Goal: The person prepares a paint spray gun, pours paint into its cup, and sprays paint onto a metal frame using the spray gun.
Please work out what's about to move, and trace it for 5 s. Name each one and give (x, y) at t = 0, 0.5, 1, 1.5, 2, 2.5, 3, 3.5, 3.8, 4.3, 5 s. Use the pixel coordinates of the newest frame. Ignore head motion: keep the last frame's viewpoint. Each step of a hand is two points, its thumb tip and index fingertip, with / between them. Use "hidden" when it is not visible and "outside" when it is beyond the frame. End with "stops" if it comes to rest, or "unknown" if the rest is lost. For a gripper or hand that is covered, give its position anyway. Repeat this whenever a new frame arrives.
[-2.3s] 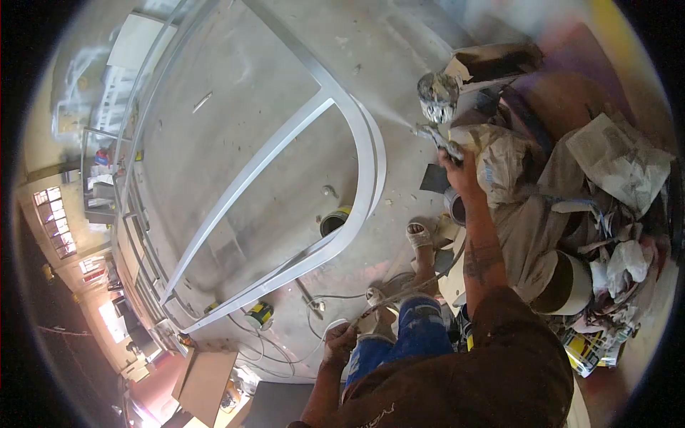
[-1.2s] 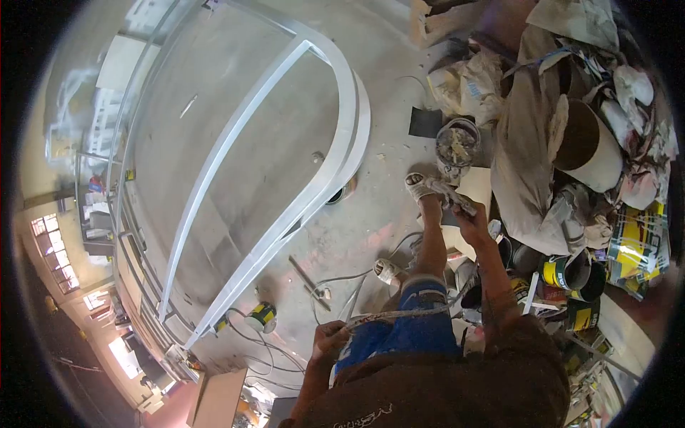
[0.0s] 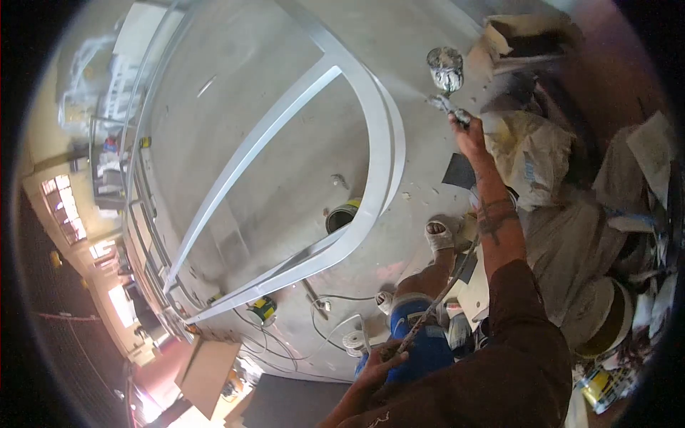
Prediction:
paint spray gun with metal cup: (446, 91) (446, 99) (446, 213) (407, 273) (407, 292) (338, 305) (440, 285) (499, 320) (447, 267) (239, 269) (386, 70)
long grey air hose: (424, 318) (418, 319) (400, 373) (365, 398) (335, 396) (328, 401) (341, 405) outside (300, 416) (354, 414) (381, 393)
left hand: (406, 354)/(410, 347) (394, 361)/(400, 350) (373, 398)/(380, 391) (342, 413)/(349, 407) (311, 407)/(317, 402) (312, 412)/(319, 408) (320, 411)/(326, 408) outside/(314, 424) (321, 423)/(330, 417) (330, 419)/(342, 409) (341, 402)/(352, 396)
right hand: (450, 117)/(452, 115) (448, 127)/(453, 127) (446, 240)/(450, 233) (408, 297)/(412, 289) (395, 311)/(401, 305) (345, 322)/(348, 318) (424, 304)/(427, 299) (471, 345)/(485, 326) (434, 312)/(455, 278) (301, 321)/(307, 302) (394, 127)/(405, 128)

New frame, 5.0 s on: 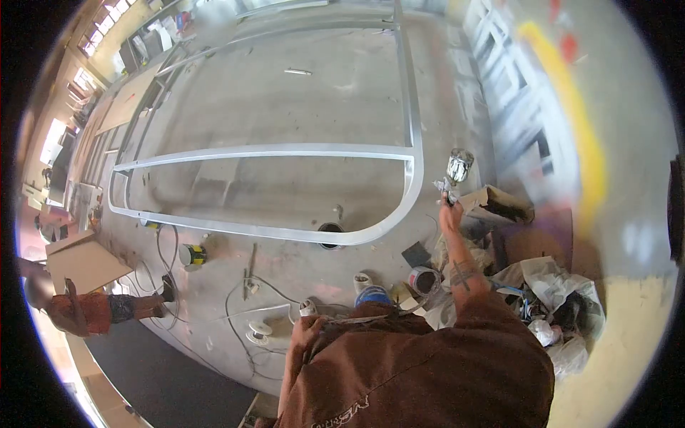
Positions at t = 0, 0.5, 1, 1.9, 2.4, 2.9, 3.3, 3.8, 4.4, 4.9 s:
paint spray gun with metal cup: (453, 180) (445, 203) (437, 221) (446, 208) (450, 178) (438, 204) (431, 206) (421, 205) (401, 208) (395, 216)
long grey air hose: (353, 320) (344, 314) (348, 310) (355, 311) (355, 316) (345, 311) (342, 303) (338, 306) (330, 309) (342, 308)
left hand: (321, 318)/(322, 323) (315, 317)/(316, 323) (317, 312)/(315, 320) (321, 313)/(319, 323) (323, 316)/(320, 327) (319, 312)/(323, 318) (321, 308)/(322, 315) (317, 304)/(319, 312) (317, 308)/(319, 316) (322, 312)/(323, 320)
right hand: (444, 195)/(442, 198) (438, 221)/(437, 226) (433, 241)/(432, 243) (439, 226)/(442, 227) (441, 196)/(448, 200) (430, 223)/(434, 220) (427, 224)/(429, 225) (417, 228)/(419, 227) (403, 232)/(404, 230) (400, 240)/(403, 235)

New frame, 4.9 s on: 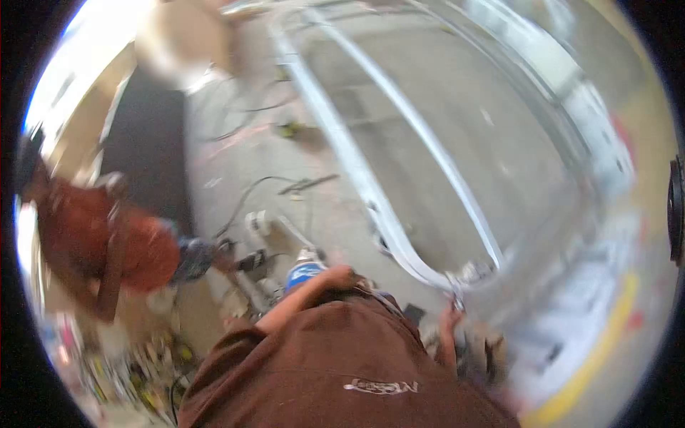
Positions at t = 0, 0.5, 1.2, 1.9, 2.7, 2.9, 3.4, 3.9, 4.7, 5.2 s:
paint spray gun with metal cup: (462, 282) (450, 289) (464, 296) (463, 304) (434, 284) (414, 253) (378, 193) (392, 273) (361, 245) (356, 240)
long grey air hose: (375, 293) (382, 305) (375, 300) (371, 299) (321, 276) (289, 262) (254, 261) (261, 265) (260, 271) (261, 271)
left hand: (362, 280)/(351, 284) (362, 279)/(350, 282) (358, 278)/(345, 281) (355, 278)/(343, 282) (304, 252)/(295, 257) (272, 236)/(264, 243) (239, 227)/(230, 238) (250, 231)/(240, 237) (255, 246)/(248, 248) (255, 247)/(246, 250)
right hand: (448, 298)/(451, 298) (436, 306)/(436, 306) (448, 308)/(443, 308) (447, 313)/(445, 313) (415, 292)/(416, 294) (395, 262)/(397, 266) (361, 203)/(363, 208) (370, 272)/(375, 279) (342, 253)/(346, 258) (340, 250)/(346, 253)

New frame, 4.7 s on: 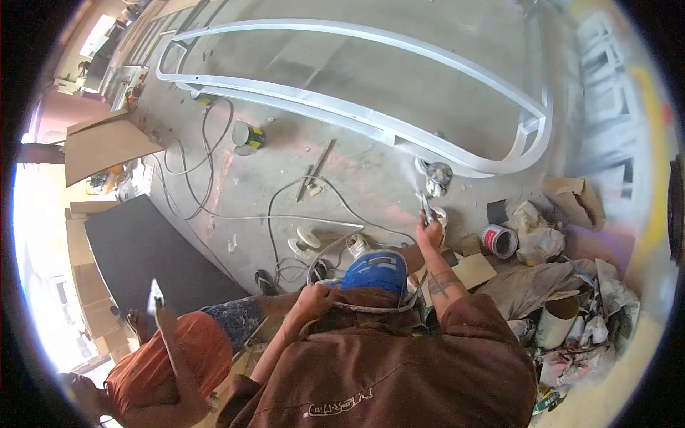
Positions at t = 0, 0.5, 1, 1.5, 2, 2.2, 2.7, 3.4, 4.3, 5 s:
paint spray gun with metal cup: (431, 190) (424, 189) (502, 243) (571, 227) (553, 152) (531, 130) (509, 77) outside (145, 31) (117, 53)
long grey air hose: (366, 309) (367, 307) (380, 302) (370, 291) (345, 204) (361, 129) (335, 24) (134, 243) (94, 243) (92, 184)
left hand: (339, 290)/(331, 297) (339, 291)/(331, 299) (349, 276)/(340, 285) (339, 247)/(331, 260) (244, 192)/(253, 219) (242, 156)/(248, 188) (255, 75)/(259, 100) (134, 248)/(150, 265) (101, 274)/(110, 285) (91, 216)/(95, 221)
right hand: (421, 214)/(427, 215) (416, 212)/(423, 210) (483, 252)/(485, 256) (549, 235)/(548, 237) (531, 143)/(530, 147) (513, 117)/(511, 122) (485, 78)/(484, 83) outside (134, 61)/(145, 58) (114, 74)/(120, 72)

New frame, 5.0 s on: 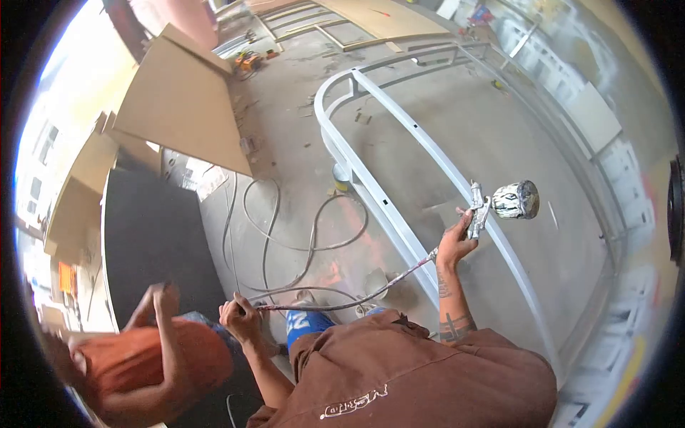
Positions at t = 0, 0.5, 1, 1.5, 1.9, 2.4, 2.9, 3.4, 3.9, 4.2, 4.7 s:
paint spray gun with metal cup: (496, 204) (395, 220) (345, 230) (365, 251) (389, 241) (414, 230) stops
long grey air hose: (330, 308) (268, 224) (254, 209) (289, 214) (320, 214) (322, 216) (312, 225) (317, 219) stops
left hand: (236, 295)/(243, 309) (222, 202)/(224, 213) (223, 171)/(223, 178) (255, 181)/(252, 190) (296, 197)/(292, 200) (318, 198)/(318, 196) (315, 201)/(315, 198) (323, 204)/(324, 201) (326, 197)/(326, 188) (311, 187)/(310, 184) (257, 196)/(255, 199)
right hand: (468, 214)/(463, 210) (358, 203)/(362, 203) (324, 217)/(327, 218) (354, 237)/(353, 244) (388, 235)/(386, 236) (403, 223)/(404, 224) (401, 225)/(402, 226) (400, 225)/(405, 227) (388, 231)/(395, 234) (350, 245)/(354, 248) (375, 280)/(375, 292)

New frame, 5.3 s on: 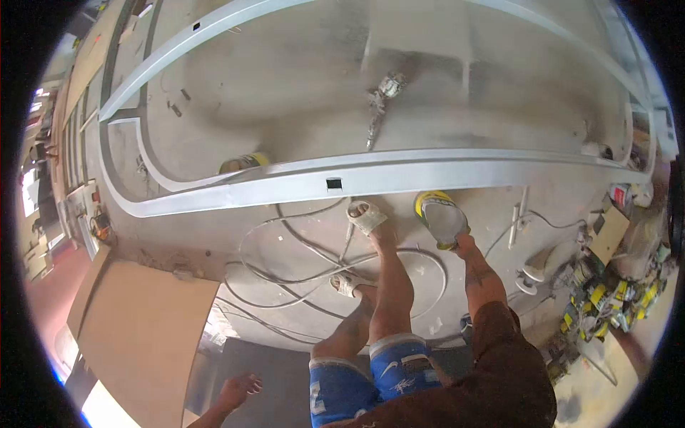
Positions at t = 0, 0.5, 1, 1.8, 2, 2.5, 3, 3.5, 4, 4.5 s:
open green and yellow paint can: (441, 217) (441, 221) (452, 255) (278, 316) (203, 303) (97, 215) (61, 155) (75, 115) (72, 64) (94, 48)
left hand: (254, 379)/(260, 384) (273, 400)/(286, 404) (241, 411)/(256, 410) (199, 396)/(211, 392) (184, 382)/(190, 373) (96, 300)/(107, 296) (83, 224)/(90, 229) (69, 151)/(69, 165) unknown
right hand: (458, 228)/(455, 229) (454, 237)/(454, 235) (459, 284)/(460, 272) (268, 376)/(265, 356) (190, 359)/(193, 346) (73, 257)/(79, 252) (41, 182)/(45, 177) (52, 141)/(57, 135) unknown

